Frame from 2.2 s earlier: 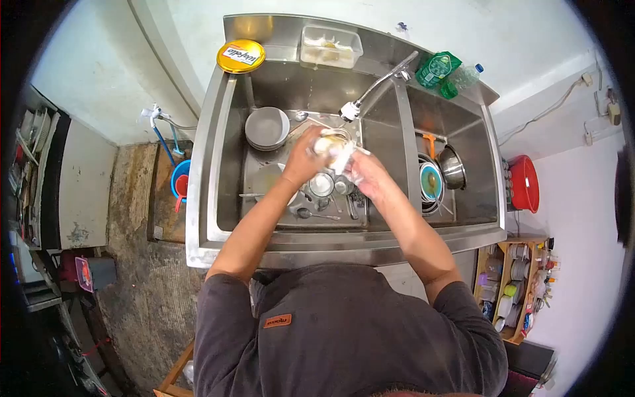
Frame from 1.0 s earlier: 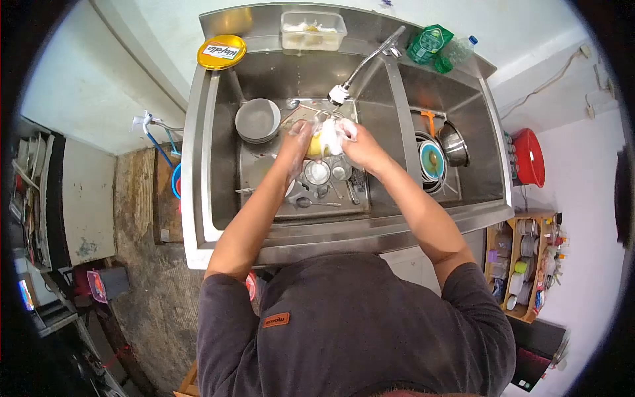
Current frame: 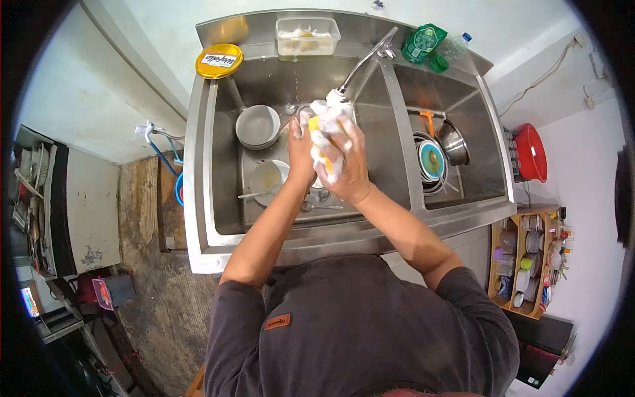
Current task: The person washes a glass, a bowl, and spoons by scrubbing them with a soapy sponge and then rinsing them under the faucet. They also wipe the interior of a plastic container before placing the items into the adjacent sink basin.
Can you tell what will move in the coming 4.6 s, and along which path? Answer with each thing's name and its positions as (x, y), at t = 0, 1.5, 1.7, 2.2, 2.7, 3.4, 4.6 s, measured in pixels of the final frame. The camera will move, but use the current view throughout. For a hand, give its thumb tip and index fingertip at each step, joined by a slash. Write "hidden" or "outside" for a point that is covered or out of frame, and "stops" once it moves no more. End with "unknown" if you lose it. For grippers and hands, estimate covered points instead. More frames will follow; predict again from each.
yellow sponge: (320, 139) (346, 143) (361, 152) (351, 199) (346, 200) (350, 203) (347, 178)
small clear glass: (316, 121) (334, 142) (348, 160) (350, 196) (348, 198) (350, 204) (353, 203)
tall clear glass: (319, 182) (319, 182) (319, 182) (319, 182) (321, 176) (317, 169) (317, 168)
left hand: (311, 116)/(315, 115) (329, 130)/(326, 126) (341, 141)/(341, 145) (321, 182)/(318, 157) (316, 190)/(319, 163) (318, 183)/(314, 156) (311, 140)/(319, 149)
right hand: (324, 153)/(325, 123) (341, 160)/(339, 146) (357, 168)/(354, 155) (359, 203)/(357, 198) (353, 207)/(352, 202) (352, 215)/(354, 204) (341, 161)/(337, 168)

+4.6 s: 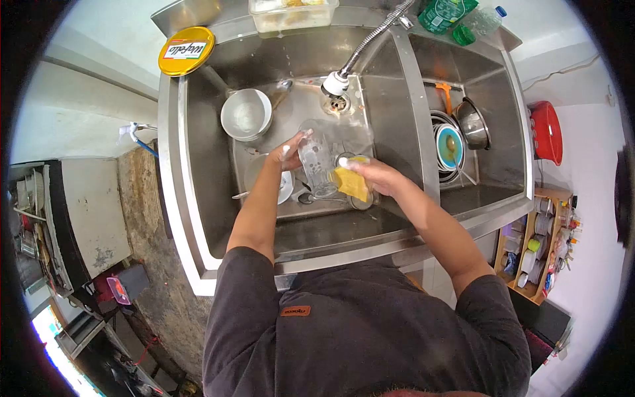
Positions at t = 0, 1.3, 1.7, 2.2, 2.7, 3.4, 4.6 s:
yellow sponge: (352, 182) (348, 167) (347, 196) (364, 177) (326, 162) (304, 166) (288, 151)
tall clear glass: (317, 163) (317, 206) (311, 209) (315, 184) (298, 147) (309, 167) (283, 153)
left hand: (308, 131)/(319, 139) (338, 162)/(348, 158) (347, 178)/(353, 181) (306, 148)/(326, 161) (248, 111)/(255, 109) (267, 121)/(276, 119) (257, 110)/(270, 108)
right hand: (344, 163)/(340, 168) (342, 160)/(342, 146) (343, 207)/(338, 185) (362, 152)/(340, 153) (347, 176)/(342, 151) (320, 188)/(304, 152) (317, 160)/(302, 138)

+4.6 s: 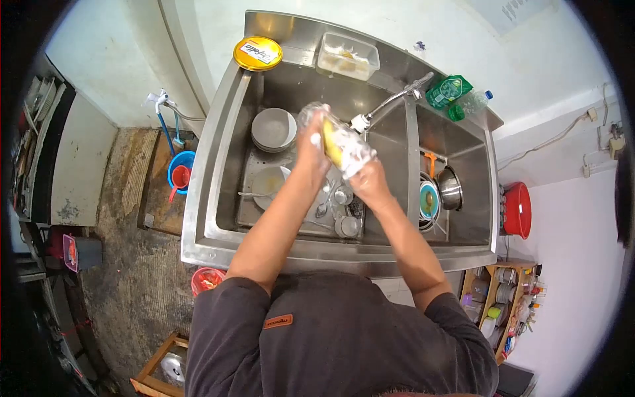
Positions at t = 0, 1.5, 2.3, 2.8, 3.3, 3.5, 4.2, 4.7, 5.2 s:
yellow sponge: (333, 145) (350, 50) (331, 162) (346, 157) (352, 149) (364, 158) (363, 180) (367, 155) (344, 157)
tall clear glass: (337, 140) (301, 141) (320, 150) (335, 152) (357, 161) (364, 167) (337, 156) (329, 169) (303, 155)
left hand: (324, 111)/(329, 114) (285, 115)/(295, 118) (298, 121)/(312, 122) (328, 128)/(323, 130) (356, 140)/(342, 136) (364, 143)/(351, 138) (317, 126)/(326, 127) (323, 133)/(336, 139) (293, 125)/(305, 128)
right hand: (352, 156)/(346, 139) (357, 48)/(358, 46) (354, 176)/(349, 151) (348, 176)/(343, 161) (365, 177)/(350, 154) (374, 191)/(367, 162) (370, 200)/(370, 177) (358, 172)/(364, 140) (333, 160)/(339, 144)

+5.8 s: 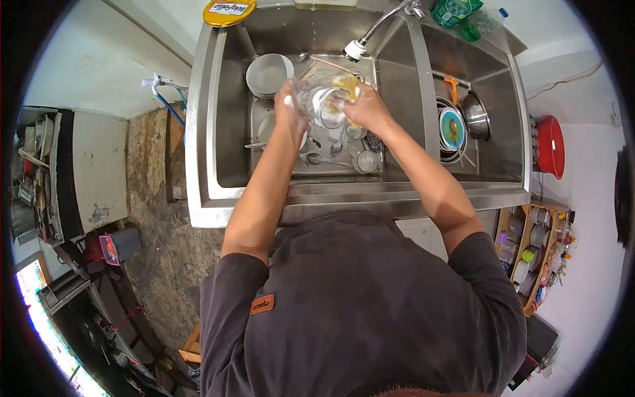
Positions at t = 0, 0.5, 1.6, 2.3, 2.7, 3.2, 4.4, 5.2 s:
yellow sponge: (346, 88) (370, 89) (382, 110) (384, 110) (385, 110) (379, 112) (304, 106) (296, 106)
tall clear glass: (319, 104) (354, 95) (370, 95) stops
white bowl with printed pattern: (278, 132) (278, 132) (283, 131) (279, 127) (278, 130) (274, 129) (297, 100) (300, 83)
long metal spoon: (256, 145) (256, 145) (256, 145) (284, 156) stops
left hand: (291, 79)/(296, 80) (268, 90)/(265, 97) (261, 124)/(260, 116) (266, 123)/(261, 116) (266, 124)/(256, 117) (263, 125)/(250, 117) (268, 96)/(270, 93) (269, 84)/(274, 83)
right hand: (333, 100)/(338, 85) (363, 92)/(370, 86) (379, 98)/(377, 104) (382, 99)/(380, 107) (383, 99)/(381, 107) (376, 102)/(374, 109) (310, 127)/(294, 106) (305, 110)/(290, 85)

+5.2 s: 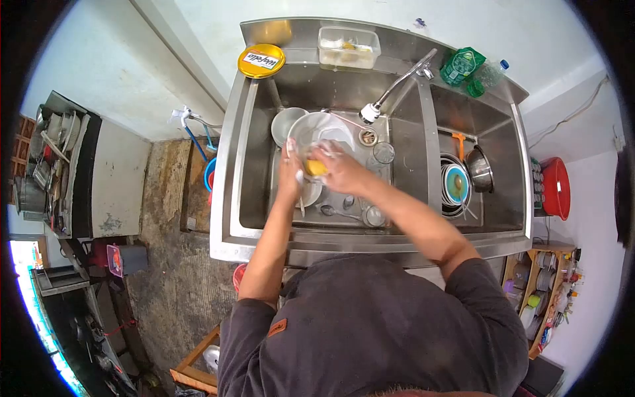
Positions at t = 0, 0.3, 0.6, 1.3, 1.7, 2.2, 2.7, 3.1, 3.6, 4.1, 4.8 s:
yellow sponge: (316, 165) (315, 164) (313, 160) (326, 146) (348, 35) (345, 35) (308, 162) (328, 162) (308, 151) (311, 157) (339, 153)
white bowl with printed pattern: (321, 145) (324, 142) (325, 140) (315, 145) (308, 142) (307, 139) (319, 148) (329, 151) (331, 143) (328, 139) (334, 135)
left hand: (295, 143)/(299, 141) (292, 140)/(297, 138) (288, 139)/(301, 137) (282, 138)/(288, 139) (278, 135)/(286, 138) (278, 132)/(285, 136) (284, 138)/(302, 139) (290, 139)/(312, 142) (285, 135)/(300, 137) (279, 131)/(315, 129) (292, 124)/(309, 120)
right hand: (324, 168)/(312, 145) (325, 165)/(311, 142) (323, 162)/(310, 141) (328, 150)/(319, 133) (339, 32)/(349, 24) (337, 28)/(344, 27) (314, 169)/(305, 148) (332, 168)/(321, 150) (317, 163)/(307, 136) (319, 168)/(305, 142) (349, 166)/(327, 144)

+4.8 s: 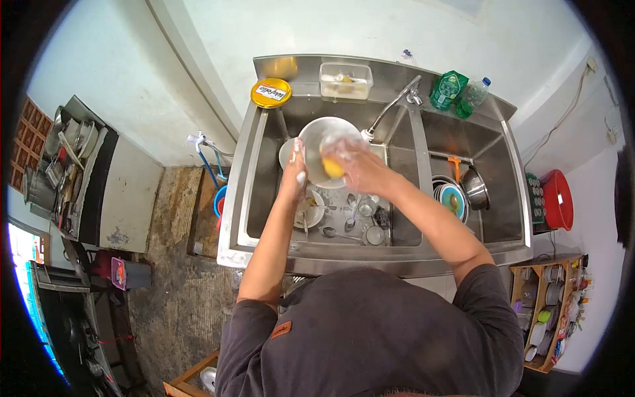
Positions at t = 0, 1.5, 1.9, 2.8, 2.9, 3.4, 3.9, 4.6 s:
yellow sponge: (333, 165) (314, 166) (313, 165) (327, 151) (334, 119) (347, 137) (350, 141) (336, 141)
white bowl with printed pattern: (330, 152) (326, 157) (323, 159) (317, 158) (321, 154) (332, 162) (331, 164) (314, 161)
left hand: (295, 141)/(310, 141) (297, 151)/(302, 151) (300, 154)/(302, 150) (318, 172)/(323, 165) (312, 163)/(323, 161) (327, 166)/(340, 166) (309, 148)/(315, 152) (291, 145)/(304, 148)
right hand: (343, 176)/(323, 157) (317, 177)/(308, 156) (317, 177)/(304, 155) (327, 149)/(332, 126) (327, 131)/(328, 111) (349, 128)/(334, 135) (351, 132)/(342, 138) (329, 155)/(328, 138)

